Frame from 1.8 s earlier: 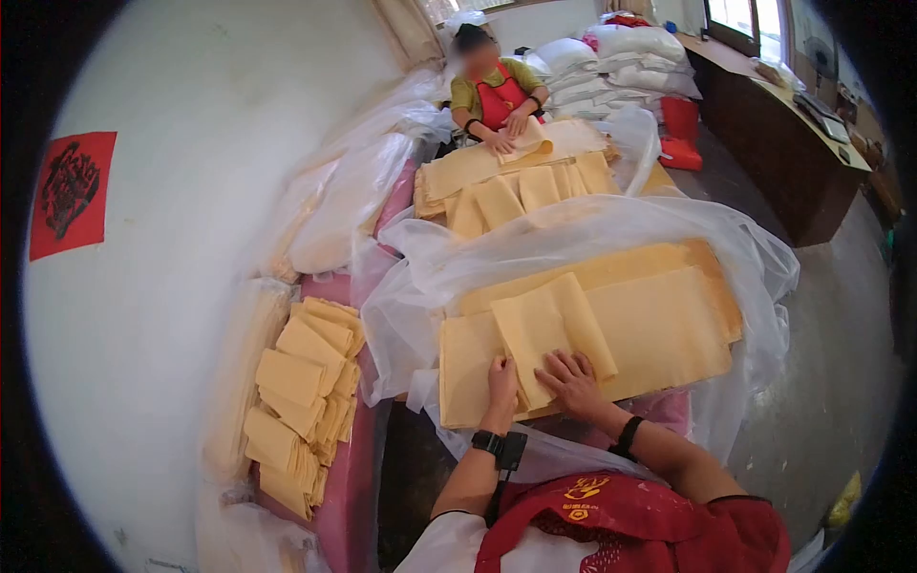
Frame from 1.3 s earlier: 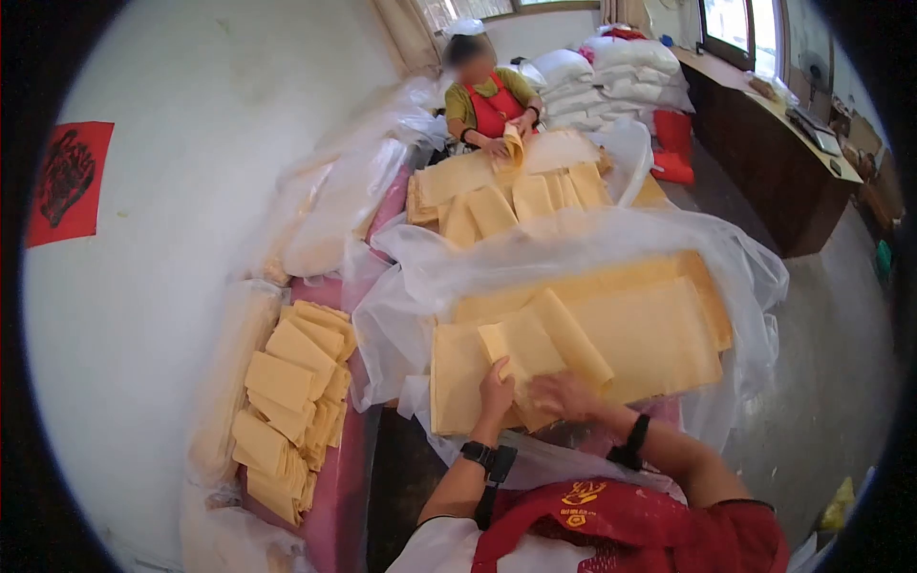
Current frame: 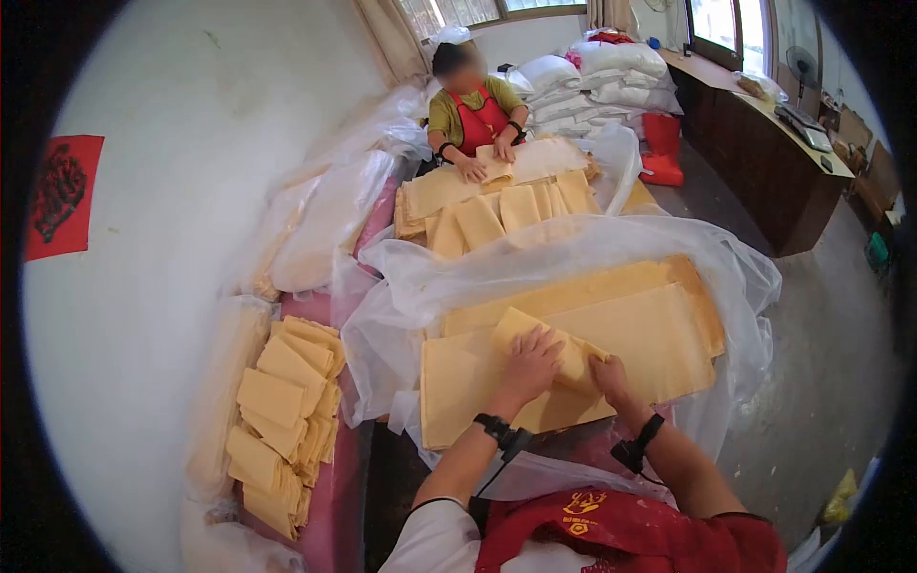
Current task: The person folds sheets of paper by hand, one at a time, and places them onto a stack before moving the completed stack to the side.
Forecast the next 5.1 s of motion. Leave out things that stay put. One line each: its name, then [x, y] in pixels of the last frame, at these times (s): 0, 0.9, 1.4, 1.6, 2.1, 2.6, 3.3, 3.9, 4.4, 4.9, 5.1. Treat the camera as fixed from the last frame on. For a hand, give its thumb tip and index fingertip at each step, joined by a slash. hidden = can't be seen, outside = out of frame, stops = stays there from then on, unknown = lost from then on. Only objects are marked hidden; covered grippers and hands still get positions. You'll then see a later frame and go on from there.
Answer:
yellow paper sheet: [552, 351] [538, 371] [273, 401] [269, 422] stops
yellow paper sheet: [602, 332] [602, 332] [602, 332] [602, 332] [602, 332] [602, 332] [531, 392] [570, 374] [612, 358] [622, 356] [624, 357]
left hand: [558, 364]/[560, 340] [527, 384]/[520, 360] [311, 432]/[310, 436] [322, 435]/[324, 435] [438, 412]/[426, 408] [434, 407]/[431, 407] [448, 419]/[448, 418] [473, 374]/[470, 360] [533, 392]/[517, 376] [552, 403]/[533, 405] [546, 400]/[535, 408]
right hand: [590, 355]/[586, 361] [596, 371]/[588, 362] [510, 415]/[499, 401] [494, 459]/[478, 447] [555, 416]/[547, 399] [556, 413]/[549, 398] [550, 419]/[546, 395] [537, 389]/[530, 377] [605, 401]/[598, 405] [609, 411]/[599, 419] [604, 416]/[594, 428]

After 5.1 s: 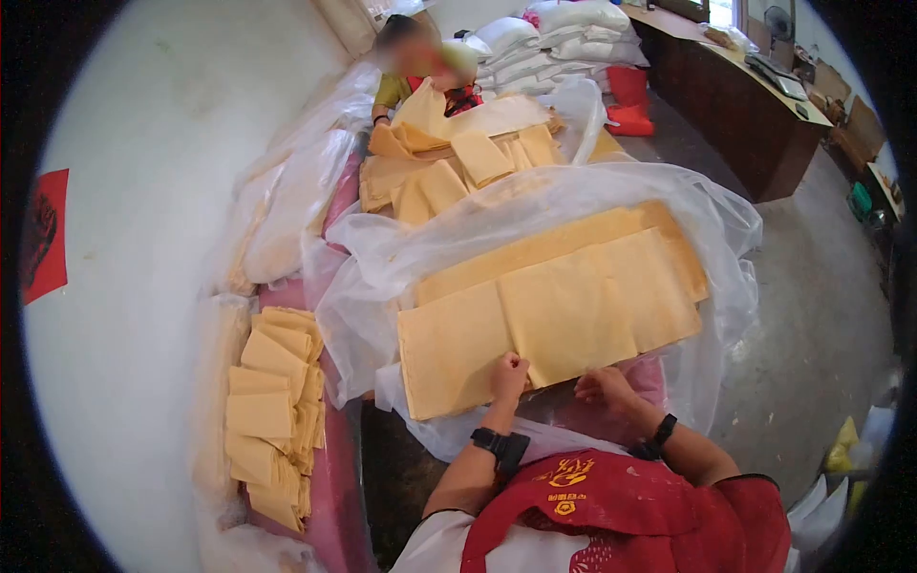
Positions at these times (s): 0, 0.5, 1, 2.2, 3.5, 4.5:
yellow paper sheet: [598, 304] [607, 293] [601, 306] [582, 280] [504, 319] [502, 318]
left hand: [527, 357]/[517, 367] [520, 339]/[519, 343] [540, 332]/[528, 337] [489, 303]/[494, 292] [479, 333]/[474, 316] [526, 325]/[516, 297]
right hand: [589, 369]/[580, 382] [576, 316]/[581, 288] [584, 320]/[590, 286] [645, 281]/[650, 263] [496, 367]/[498, 353] [541, 323]/[553, 303]

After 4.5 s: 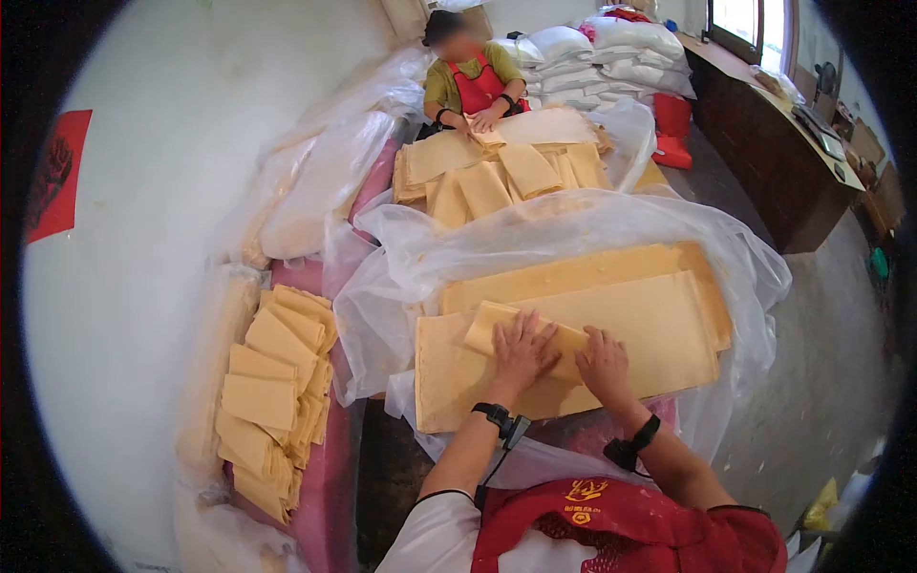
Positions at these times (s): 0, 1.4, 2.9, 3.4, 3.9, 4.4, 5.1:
yellow paper sheet: [533, 341] [268, 388] stops
yellow paper sheet: [609, 322] [609, 322] [602, 339] [622, 343] [638, 339] [628, 339] [635, 316]
left hand: [556, 351]/[551, 322] [353, 411]/[349, 405] [531, 370]/[529, 351] [534, 344]/[537, 328] [558, 322]/[554, 316] [563, 351]/[567, 347] [570, 312]/[569, 299]
right hand: [574, 354]/[588, 335] [524, 430]/[520, 412] [592, 379]/[584, 377] [576, 413]/[573, 396] unknown

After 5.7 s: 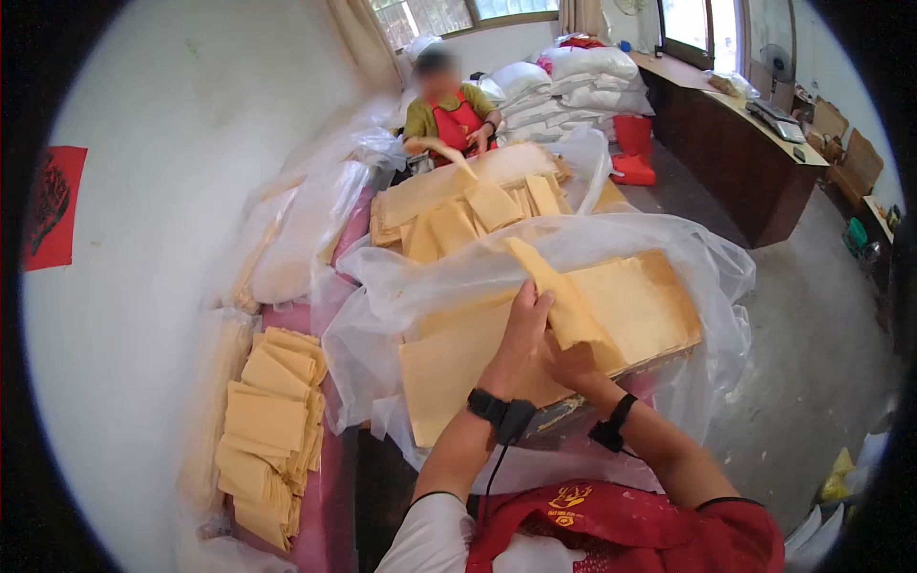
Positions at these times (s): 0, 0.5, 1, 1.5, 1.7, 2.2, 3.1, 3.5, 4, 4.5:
yellow paper sheet: [573, 308] [565, 309] [540, 338] [527, 352] [515, 368] [469, 345] [497, 361] [496, 361] [493, 371] [498, 372]
left hand: [553, 290]/[554, 281] [479, 331]/[482, 313] [442, 386]/[446, 376] [448, 358]/[430, 340] [506, 422]/[494, 375] [484, 393]/[488, 398] [480, 390]/[476, 386] [488, 426]/[486, 405] [478, 426]/[475, 410] [447, 376]/[437, 364]
right hand: [545, 373]/[551, 351] [614, 345]/[615, 332] [639, 291]/[636, 287] [606, 361]/[606, 361] [604, 386]/[599, 386] [471, 376]/[465, 358] [531, 402]/[522, 372] [535, 398]/[519, 393] [557, 384]/[545, 374] [544, 341]/[552, 339]

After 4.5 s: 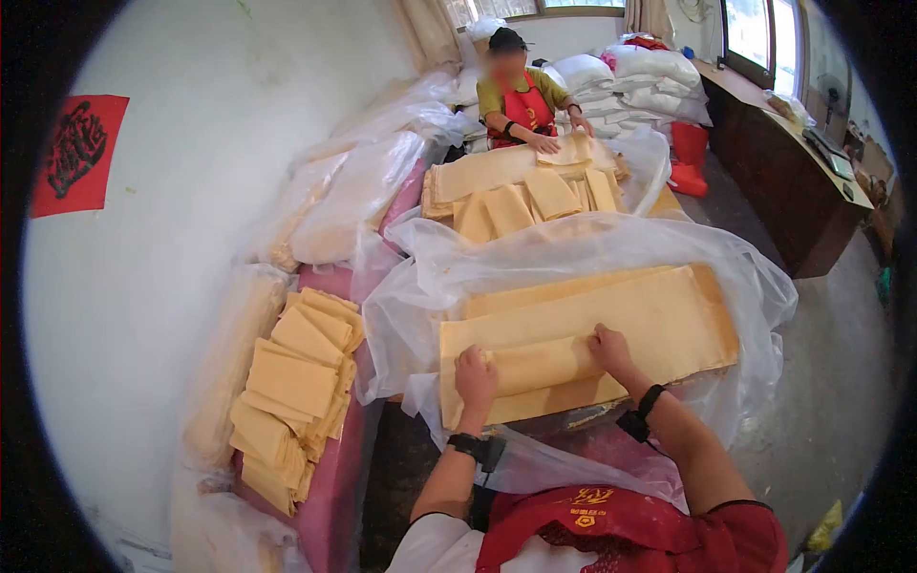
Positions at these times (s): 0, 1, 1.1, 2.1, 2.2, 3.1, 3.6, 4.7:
yellow paper sheet: [542, 364] [506, 388] [482, 396] [269, 415] stops
yellow paper sheet: [587, 327] [587, 327] [587, 327] [587, 327] [587, 327] [605, 333] [602, 333] [597, 337]
left hand: [489, 360]/[480, 347] [499, 393]/[498, 376] [483, 392]/[483, 382] [446, 403]/[444, 391] [448, 406]/[446, 392] [488, 393]/[472, 360] [486, 394]/[469, 363] [457, 387]/[456, 375]
right hand: [590, 338]/[598, 338] [587, 368]/[577, 352] [583, 360]/[577, 344] [627, 347]/[628, 333] [646, 330]/[648, 319] [489, 404]/[491, 374] [495, 394]/[499, 384] [498, 370]/[499, 380]

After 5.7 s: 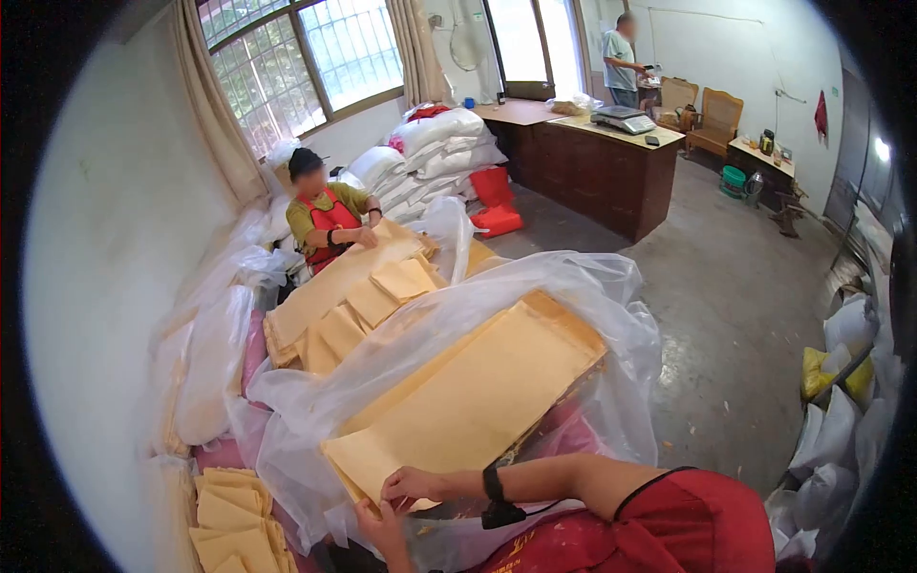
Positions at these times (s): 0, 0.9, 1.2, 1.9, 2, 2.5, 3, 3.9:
yellow paper sheet: [470, 404] [448, 415] [445, 420] [478, 395] [480, 398] [479, 394] [480, 392] [467, 407]
left hand: [383, 503]/[371, 502] [375, 500]/[377, 502] [374, 498]/[362, 497] [381, 493]/[377, 491] [380, 493]/[377, 492] [369, 499]/[365, 503] [402, 487]/[388, 476] [370, 475]/[364, 468]
right hand: [384, 495]/[387, 500] [409, 454]/[415, 460] [399, 481]/[400, 483] [382, 489]/[383, 487] [384, 491]/[387, 490] [405, 460]/[408, 461] [385, 485]/[388, 481] [434, 449]/[423, 449]

